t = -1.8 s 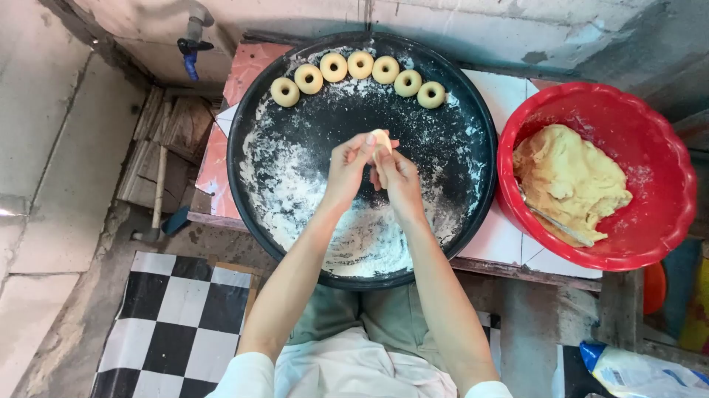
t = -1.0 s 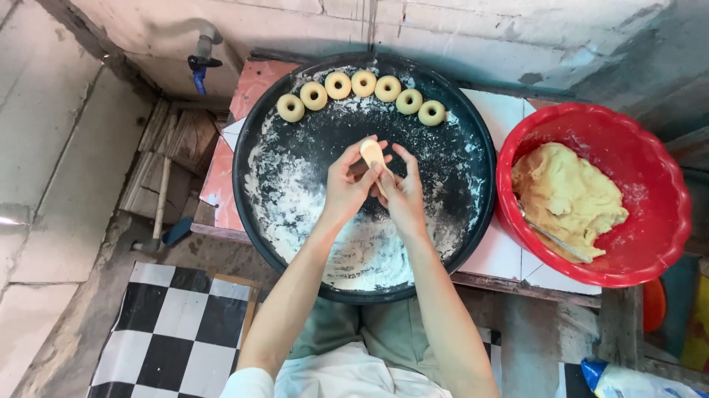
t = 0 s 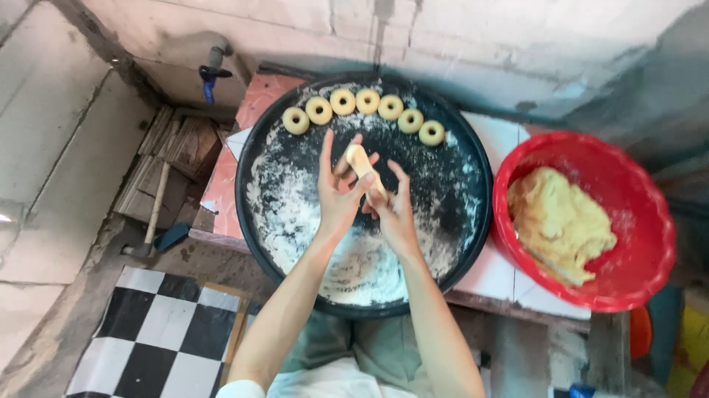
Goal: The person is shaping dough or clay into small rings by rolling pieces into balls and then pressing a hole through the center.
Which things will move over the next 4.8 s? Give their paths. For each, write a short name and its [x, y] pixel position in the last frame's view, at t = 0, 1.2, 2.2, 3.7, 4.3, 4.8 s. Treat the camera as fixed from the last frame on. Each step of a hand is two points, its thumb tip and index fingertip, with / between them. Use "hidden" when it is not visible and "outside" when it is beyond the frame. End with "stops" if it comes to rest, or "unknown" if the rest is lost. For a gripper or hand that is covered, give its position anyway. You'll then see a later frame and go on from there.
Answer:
small piece of pale yellow dough: [364, 170] [364, 179] [377, 189] hidden hidden hidden
left hand: [374, 175]/[329, 132] [349, 161]/[367, 157] [382, 183]/[387, 175] [387, 217]/[391, 160] [393, 259]/[403, 162] [380, 246]/[389, 175]
right hand: [372, 189]/[390, 163] [374, 199]/[372, 189] [411, 180]/[403, 179] [438, 206]/[423, 164] [424, 236]/[414, 191] [427, 258]/[421, 208]

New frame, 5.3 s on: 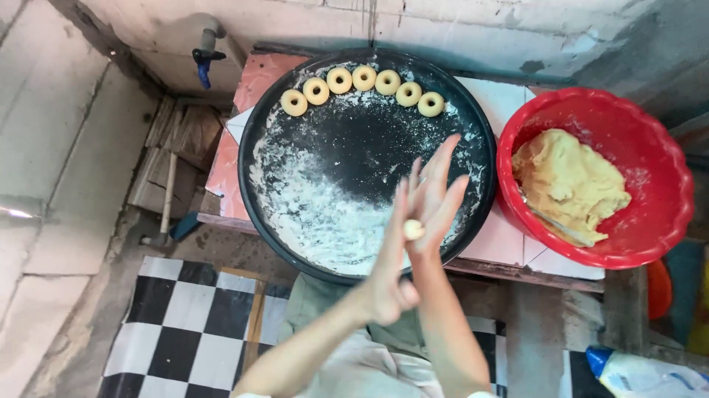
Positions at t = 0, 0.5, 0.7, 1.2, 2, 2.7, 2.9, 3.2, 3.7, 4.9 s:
small piece of pale yellow dough: [413, 230] [397, 164] [379, 165] [369, 162] [366, 156] [379, 178] [399, 174] [368, 165] [371, 165] [384, 182]
left hand: [421, 303]/[402, 184] [403, 159]/[416, 146] [372, 142]/[386, 142] [343, 143]/[385, 137] [383, 161]/[378, 137] [388, 161]/[384, 137] [414, 188]/[412, 157] [369, 160]/[386, 159] [352, 146]/[378, 164] [359, 156]/[390, 150]
right hand: [468, 181]/[458, 136] [431, 140]/[433, 114] [412, 151]/[393, 142] [374, 161]/[370, 155] [376, 181]/[379, 156] [386, 193]/[397, 172] [441, 168]/[419, 152] [417, 172]/[408, 160] [414, 172]/[401, 167] [373, 194]/[381, 162]

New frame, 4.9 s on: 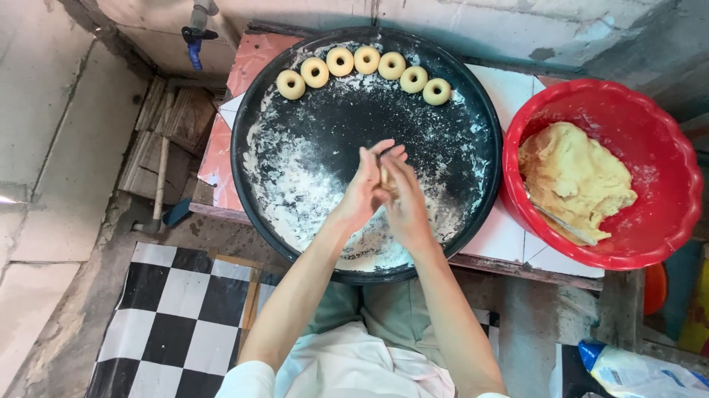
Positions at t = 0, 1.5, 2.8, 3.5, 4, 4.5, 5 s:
small piece of pale yellow dough: [385, 177] hidden [380, 232] [403, 237] [415, 230] [398, 176] [372, 142]
left hand: [361, 150]/[393, 142] [406, 268]/[418, 162] [372, 259]/[391, 155] [413, 271]/[392, 198] [436, 298]/[412, 192] [407, 186]/[405, 169] [372, 127]/[380, 127]
right hand: [374, 190]/[383, 157] [446, 201]/[455, 154] [379, 214]/[416, 162] [469, 176]/[457, 134] [469, 175]/[456, 134] [437, 122]/[420, 100] [371, 156]/[382, 131]

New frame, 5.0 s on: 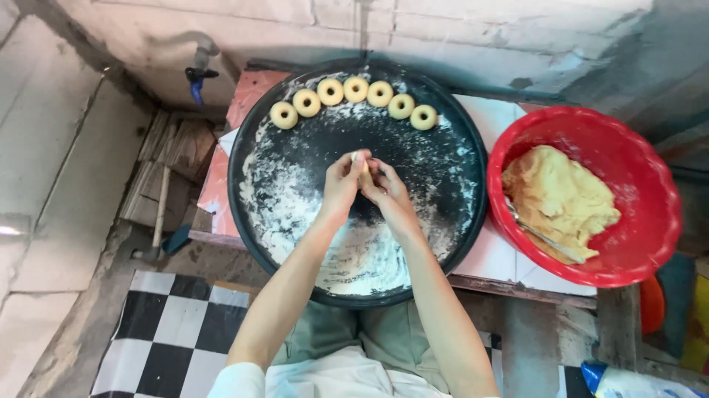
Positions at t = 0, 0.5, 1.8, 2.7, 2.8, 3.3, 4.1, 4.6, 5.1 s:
small piece of pale yellow dough: [361, 168] [367, 169] [360, 169] [336, 173] [335, 172] [375, 166] [364, 169] [368, 172] [376, 177]
left hand: [361, 154]/[369, 154] [373, 157]/[385, 171] [366, 164]/[366, 147] [311, 144]/[323, 139] [308, 144]/[322, 138] [370, 162]/[387, 164] [363, 157]/[374, 154] [358, 160]/[379, 167] [386, 168]/[394, 177]
right hand: [361, 182]/[371, 157] [369, 182]/[361, 176] [365, 188]/[380, 158] [353, 201]/[363, 166] [352, 193]/[356, 174] [382, 175]/[380, 163] [396, 173]/[394, 159] [382, 171]/[374, 158] [377, 180]/[366, 188]

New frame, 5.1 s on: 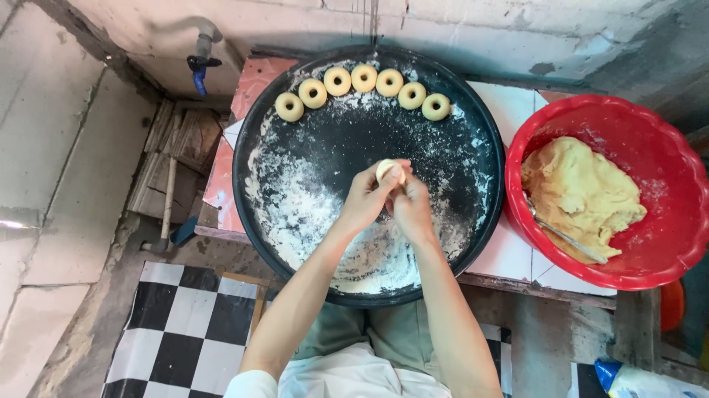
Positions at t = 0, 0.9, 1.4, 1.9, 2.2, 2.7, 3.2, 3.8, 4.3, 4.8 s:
small piece of pale yellow dough: [389, 172] [361, 168] [349, 168] [347, 158] [358, 165] hidden hidden hidden hidden hidden
left hand: [400, 164]/[408, 173] [342, 142]/[369, 144] [323, 135]/[348, 124] [345, 145]/[366, 156] [350, 140]/[356, 181] [336, 146]/[352, 186] [403, 236]/[385, 158] [443, 268]/[416, 183] [425, 266]/[409, 158] [386, 250]/[392, 152]
right hand: [390, 175]/[378, 184] [372, 185]/[385, 150] [364, 186]/[371, 170] [409, 172]/[408, 160] [408, 174]/[405, 159] [414, 162]/[410, 148] [400, 218]/[418, 179] [438, 240]/[452, 185] [447, 255]/[438, 210] [403, 239]/[439, 190]

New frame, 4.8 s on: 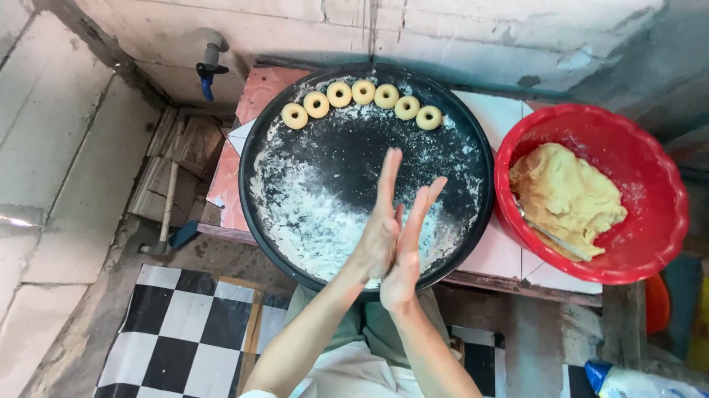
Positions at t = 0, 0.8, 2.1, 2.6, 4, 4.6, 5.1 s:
small piece of pale yellow dough: hidden [389, 246] [364, 181] [378, 178] [358, 174] [348, 173] [380, 180]
left hand: [386, 228]/[391, 146] [388, 217]/[392, 144] [361, 155]/[382, 185] [366, 164]/[402, 175] [370, 176]/[329, 133] [350, 164]/[309, 135] [391, 184]/[404, 171]
right hand: [401, 225]/[434, 183] [390, 267]/[409, 218] [392, 180]/[378, 168] [376, 182]/[363, 194] [373, 204]/[382, 160] [375, 199]/[382, 187] [397, 182]/[386, 172]

